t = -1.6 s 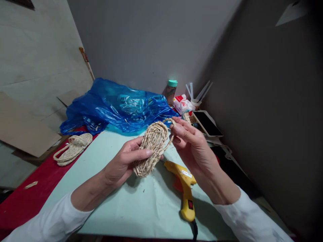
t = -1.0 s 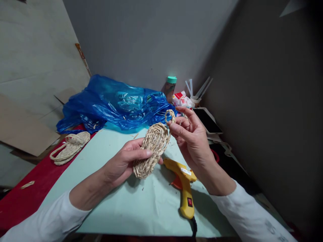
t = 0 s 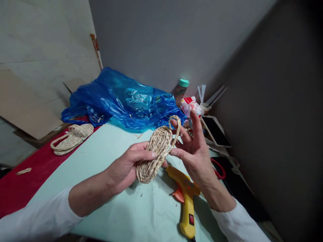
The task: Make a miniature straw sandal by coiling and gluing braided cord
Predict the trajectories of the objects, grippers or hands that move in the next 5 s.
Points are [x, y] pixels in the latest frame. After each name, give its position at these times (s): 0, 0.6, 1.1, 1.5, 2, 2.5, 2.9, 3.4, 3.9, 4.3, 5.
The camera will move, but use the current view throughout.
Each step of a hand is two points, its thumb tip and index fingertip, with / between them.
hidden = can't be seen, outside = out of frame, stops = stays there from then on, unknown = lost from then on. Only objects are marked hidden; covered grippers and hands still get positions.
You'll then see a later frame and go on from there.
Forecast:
coiled straw sole with loose braided cord: [155, 153] [155, 155] [156, 155] [159, 159] [165, 167] [219, 155] [249, 167] hidden hidden [274, 212] [203, 142]
left hand: [161, 154]/[166, 149] [161, 157]/[167, 151] [162, 157]/[167, 151] [164, 163]/[169, 159] [170, 175]/[173, 168] [138, 124]/[137, 132] [169, 93]/[173, 99] [217, 91]/[195, 115] [219, 118]/[192, 131] [242, 138]/[206, 155] [201, 136]/[196, 147]
right hand: [171, 148]/[192, 111] [169, 151]/[184, 117] [169, 155]/[174, 124] [173, 157]/[167, 128] [168, 149]/[165, 132] [212, 124]/[201, 101] unknown

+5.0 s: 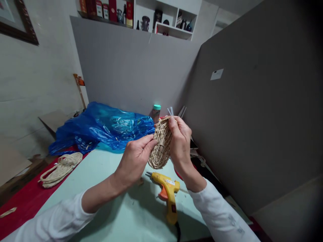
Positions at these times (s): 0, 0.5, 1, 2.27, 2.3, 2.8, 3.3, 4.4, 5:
coiled straw sole with loose braided cord: [161, 143] [141, 150] [135, 150] [133, 148] [133, 147] [132, 143] [132, 138] [155, 120] [160, 119]
left hand: [159, 140]/[160, 147] [141, 146]/[136, 156] [133, 147]/[131, 155] [129, 147]/[128, 156] [129, 147]/[128, 155] unknown
right hand: [170, 117]/[164, 122] [160, 136]/[155, 135] [167, 145]/[165, 146] [156, 171]/[148, 167] [157, 169]/[147, 165] [142, 191]/[135, 186] [166, 238]/[150, 241] [174, 125]/[160, 120] [168, 129]/[165, 116]

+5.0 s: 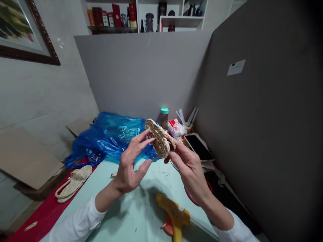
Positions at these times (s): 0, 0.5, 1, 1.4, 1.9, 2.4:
coiled straw sole with loose braided cord: [158, 138] [154, 153] [157, 164] [161, 176] [168, 187] [133, 134]
left hand: [150, 160]/[155, 140] [148, 149]/[144, 137] [150, 158]/[157, 151] [154, 166]/[161, 167] [159, 176]/[171, 160] [128, 133]/[123, 124]
right hand: [169, 151]/[163, 136] [167, 157]/[157, 151] [178, 148]/[172, 143] [177, 148]/[172, 146] [154, 149]/[149, 154] [179, 134]/[173, 126]

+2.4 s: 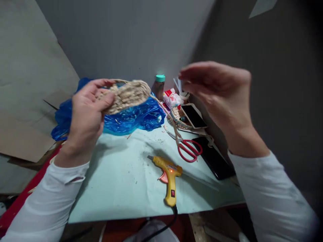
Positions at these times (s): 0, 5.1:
coiled straw sole with loose braided cord: [125, 96] [133, 123]
left hand: [119, 94]/[111, 83] [128, 133]/[125, 117]

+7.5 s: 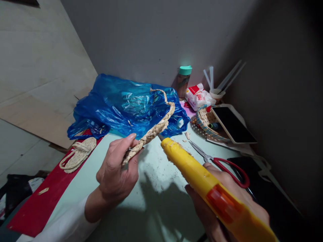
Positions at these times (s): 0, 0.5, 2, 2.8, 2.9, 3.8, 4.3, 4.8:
coiled straw sole with loose braided cord: [146, 140] [148, 139] [159, 157] [161, 164] [161, 163] [164, 183] [164, 185] [161, 179]
yellow hot glue gun: [207, 186] [208, 181] [197, 212] stops
left hand: [136, 149]/[133, 133] [136, 149]/[138, 137] [149, 151]/[151, 141] [146, 150]/[153, 148] [144, 145]/[152, 149] [162, 174]/[163, 159] [162, 176]/[164, 162] [159, 169]/[161, 159]
right hand: [198, 187]/[194, 190] [192, 183]/[192, 188] [185, 153]/[177, 152] [185, 163]/[182, 167] [185, 162]/[181, 168] [185, 175]/[189, 184] [190, 176]/[185, 177] [193, 175]/[184, 175]

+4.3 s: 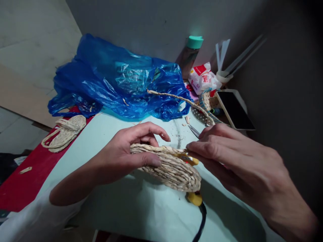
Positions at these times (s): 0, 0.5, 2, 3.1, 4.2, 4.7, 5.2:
coiled straw sole with loose braided cord: [167, 167] [163, 160] [164, 160] [164, 154] [172, 152] [170, 154] [169, 154]
left hand: [163, 158]/[167, 143] [161, 151]/[164, 140] [159, 146]/[164, 145] [158, 138]/[164, 140] [163, 159]/[171, 137] [162, 159]/[179, 139] [160, 158]/[178, 142]
right hand: [196, 158]/[191, 160] [199, 157]/[190, 157] [180, 170]/[178, 148] [180, 169]/[176, 147] [181, 167]/[180, 138] [176, 169]/[174, 144] [175, 169]/[174, 147]

